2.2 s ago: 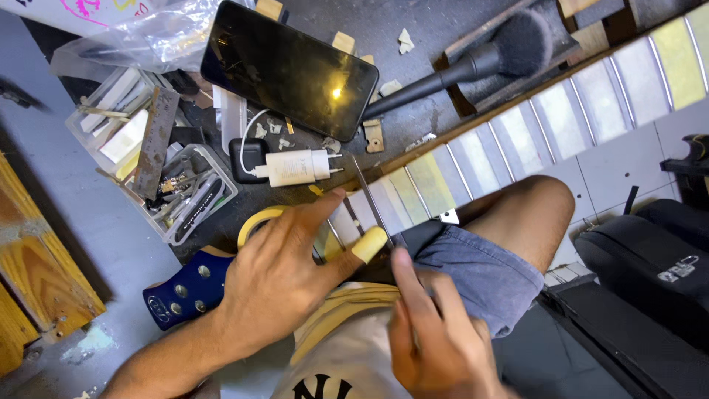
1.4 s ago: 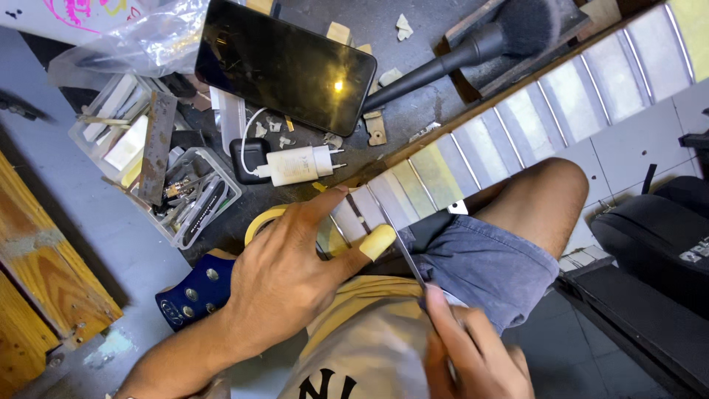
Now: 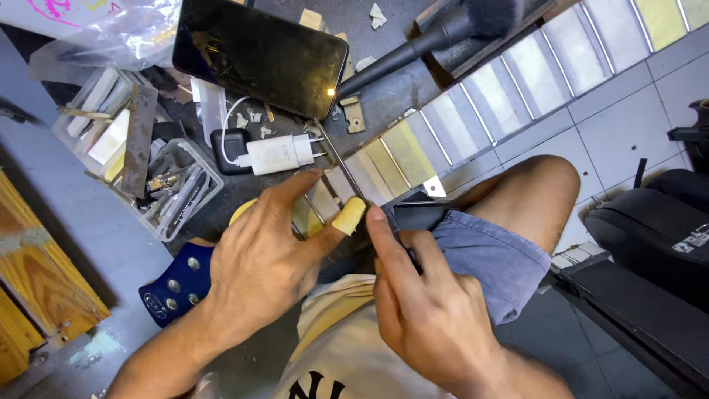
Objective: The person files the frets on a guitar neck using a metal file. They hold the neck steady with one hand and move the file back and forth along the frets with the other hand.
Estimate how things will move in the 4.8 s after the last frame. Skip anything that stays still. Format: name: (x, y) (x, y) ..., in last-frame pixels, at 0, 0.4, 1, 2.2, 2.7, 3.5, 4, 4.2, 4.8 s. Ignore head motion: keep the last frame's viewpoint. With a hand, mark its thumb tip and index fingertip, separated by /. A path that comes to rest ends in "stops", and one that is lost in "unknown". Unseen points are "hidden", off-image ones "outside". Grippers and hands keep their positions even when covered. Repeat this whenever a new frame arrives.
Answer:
metal file with black and blue handle: (368, 206) (367, 204) (386, 222) (381, 226) (411, 256) (411, 264) (424, 257) (438, 263) (409, 287)
left hand: (337, 237)/(330, 190) (335, 240)/(341, 213) (341, 239)/(342, 208) (321, 236)/(336, 231) (307, 240)/(335, 222) (310, 234)/(339, 214) (310, 235)/(340, 213) (327, 243)/(343, 237) (311, 239)/(347, 224)
right hand: (386, 278)/(383, 220) (385, 274)/(380, 218) (401, 282)/(401, 224) (397, 281)/(394, 227) (443, 302)/(438, 258) (440, 303)/(431, 263) (441, 311)/(444, 260) (436, 324)/(443, 273) (431, 346)/(427, 291)

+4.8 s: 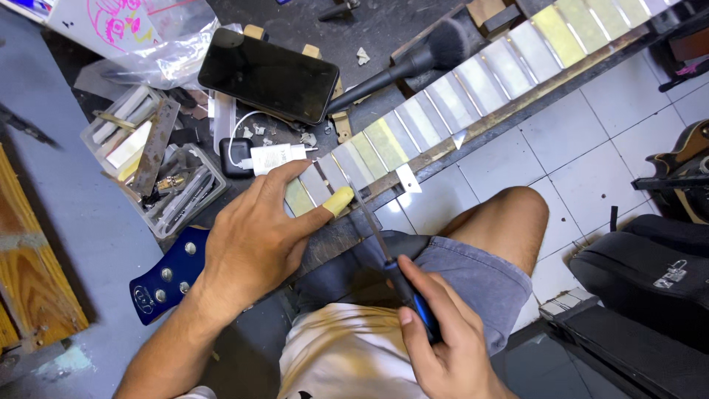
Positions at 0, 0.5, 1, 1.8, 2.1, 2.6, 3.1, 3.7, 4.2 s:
metal file with black and blue handle: (387, 257) (381, 230) (390, 247) (384, 229) (358, 186) (369, 213) (359, 195) (390, 259) (395, 264)
left hand: (301, 222)/(333, 205) (300, 224)/(329, 199) (308, 221)/(326, 201) (313, 217)/(320, 204) (321, 224)/(329, 217) (310, 219)/(322, 210) (311, 219)/(320, 217) (304, 210)/(336, 200) (298, 212)/(341, 186)
right hand: (407, 310)/(403, 262) (392, 280)/(388, 225) (416, 284)/(397, 241) (394, 275)/(388, 222) (379, 238)/(375, 187) (389, 269)/(386, 216) (384, 251)/(379, 201) (401, 310)/(394, 269) (411, 315)/(399, 262)

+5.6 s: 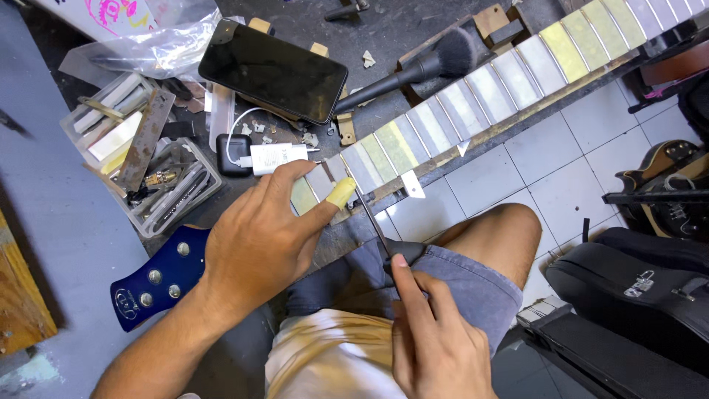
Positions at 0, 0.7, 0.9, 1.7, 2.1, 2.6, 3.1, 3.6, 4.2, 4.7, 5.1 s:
metal file with black and blue handle: (388, 255) (358, 195) (390, 265) (382, 246) (378, 229) (401, 264) (395, 260) (411, 269) (363, 200) (380, 228) (374, 212)
left hand: (315, 215)/(324, 210) (319, 211)/(335, 197) (327, 217)/(332, 205) (317, 217)/(327, 214) (308, 226)/(342, 205) (299, 219)/(348, 196) (301, 220)/(349, 196) (298, 222)/(342, 199) (310, 218)/(337, 196) (311, 220)/(331, 199) (309, 214)/(330, 187)
right hand: (402, 311)/(396, 257) (367, 265)/(359, 207) (410, 322)/(385, 266) (391, 310)/(387, 259) (389, 301)/(391, 238) (406, 312)/(401, 262) (415, 305)/(397, 265) (431, 311)/(418, 278) (379, 281)/(367, 218) (389, 294)/(384, 232) (383, 267)/(383, 209)

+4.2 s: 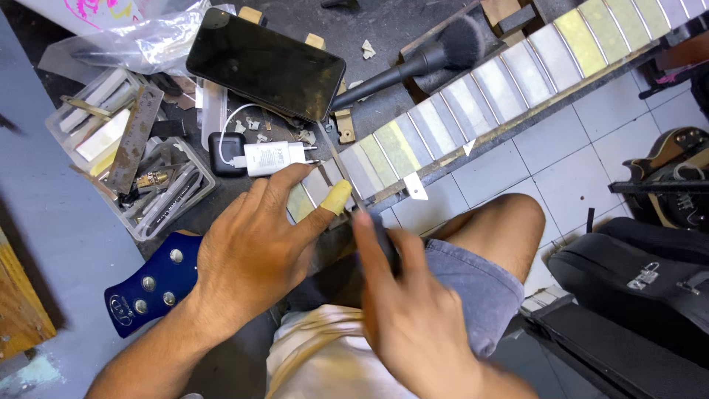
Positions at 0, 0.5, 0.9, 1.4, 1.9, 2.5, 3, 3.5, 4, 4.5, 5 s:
metal file with black and blue handle: (360, 205) (378, 235) (371, 220) (440, 237) (388, 240) (364, 211) (360, 197) (358, 196) (362, 202) (365, 209) (379, 214)
left hand: (305, 225)/(333, 202) (306, 226)/(327, 205) (303, 220)/(325, 193) (311, 231)/(295, 174) (310, 227)/(326, 211) (293, 243)/(348, 204) (310, 226)/(328, 209) (305, 222)/(326, 206) (311, 223)/(331, 210) (335, 219)/(338, 215) (312, 228)/(326, 225)
right hand: (377, 289)/(365, 224) (387, 303)/(382, 240) (381, 277)/(380, 217) (466, 286)/(465, 235) (414, 303)/(409, 244) (387, 273)/(382, 217) (378, 267)/(372, 205) (387, 260)/(381, 198) (387, 269)/(379, 205) (395, 271)/(387, 215) (401, 261)/(393, 208)

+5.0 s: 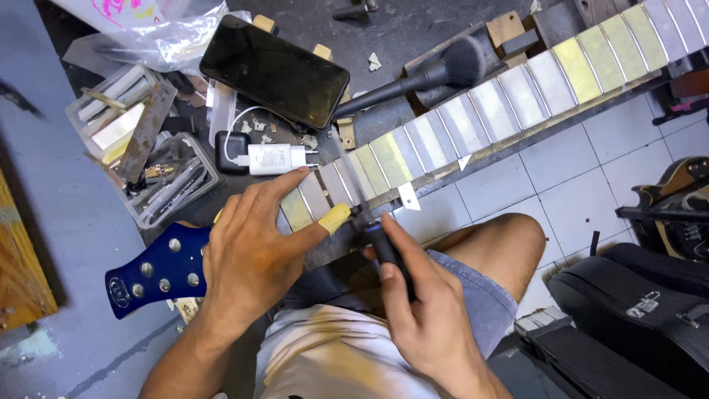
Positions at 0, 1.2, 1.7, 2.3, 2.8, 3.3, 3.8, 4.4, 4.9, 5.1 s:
metal file with black and blue handle: (370, 222) (383, 249) (360, 222) (392, 283) (370, 238) (356, 211) (373, 236) (387, 272) (386, 274) (357, 214)
left hand: (306, 229)/(319, 228) (317, 223)/(329, 224) (309, 219)/(329, 225) (315, 214)/(345, 203) (322, 218)/(342, 210) (313, 217)/(329, 219) (303, 229)/(326, 223) (311, 221)/(327, 218) (306, 224)/(327, 220) (315, 220)/(327, 219)
right hand: (387, 268)/(384, 216) (408, 300)/(400, 251) (382, 284)/(374, 235) (420, 317)/(399, 275) (408, 299)/(386, 253) (367, 279)/(364, 214) (392, 289)/(385, 243) (409, 316)/(388, 269) (413, 327)/(389, 271) (366, 285)/(363, 221)

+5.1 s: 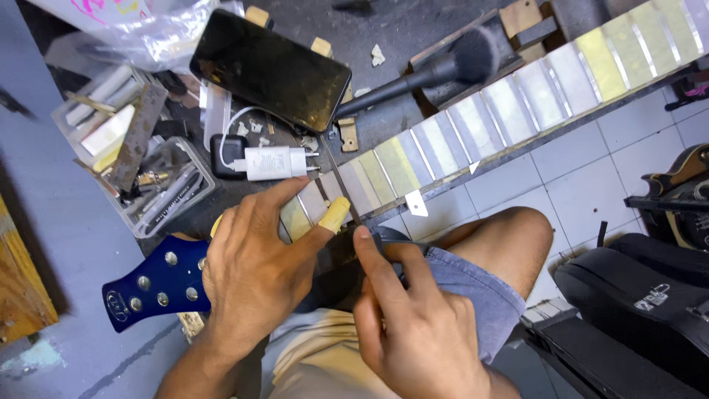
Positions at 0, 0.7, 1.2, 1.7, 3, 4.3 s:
metal file with black and blue handle: (359, 224) (361, 228) (362, 228) (371, 248) (380, 240) (389, 278)
left hand: (314, 232)/(327, 231) (312, 230)/(332, 237) (321, 227)/(331, 238) (317, 224)/(339, 226) (317, 222)/(343, 222) (322, 227)/(339, 219)
right hand: (369, 298)/(365, 232) (387, 304)/(380, 250) (385, 299)/(382, 244) (384, 314)/(381, 260) (402, 297)/(400, 243) (395, 325)/(384, 274)

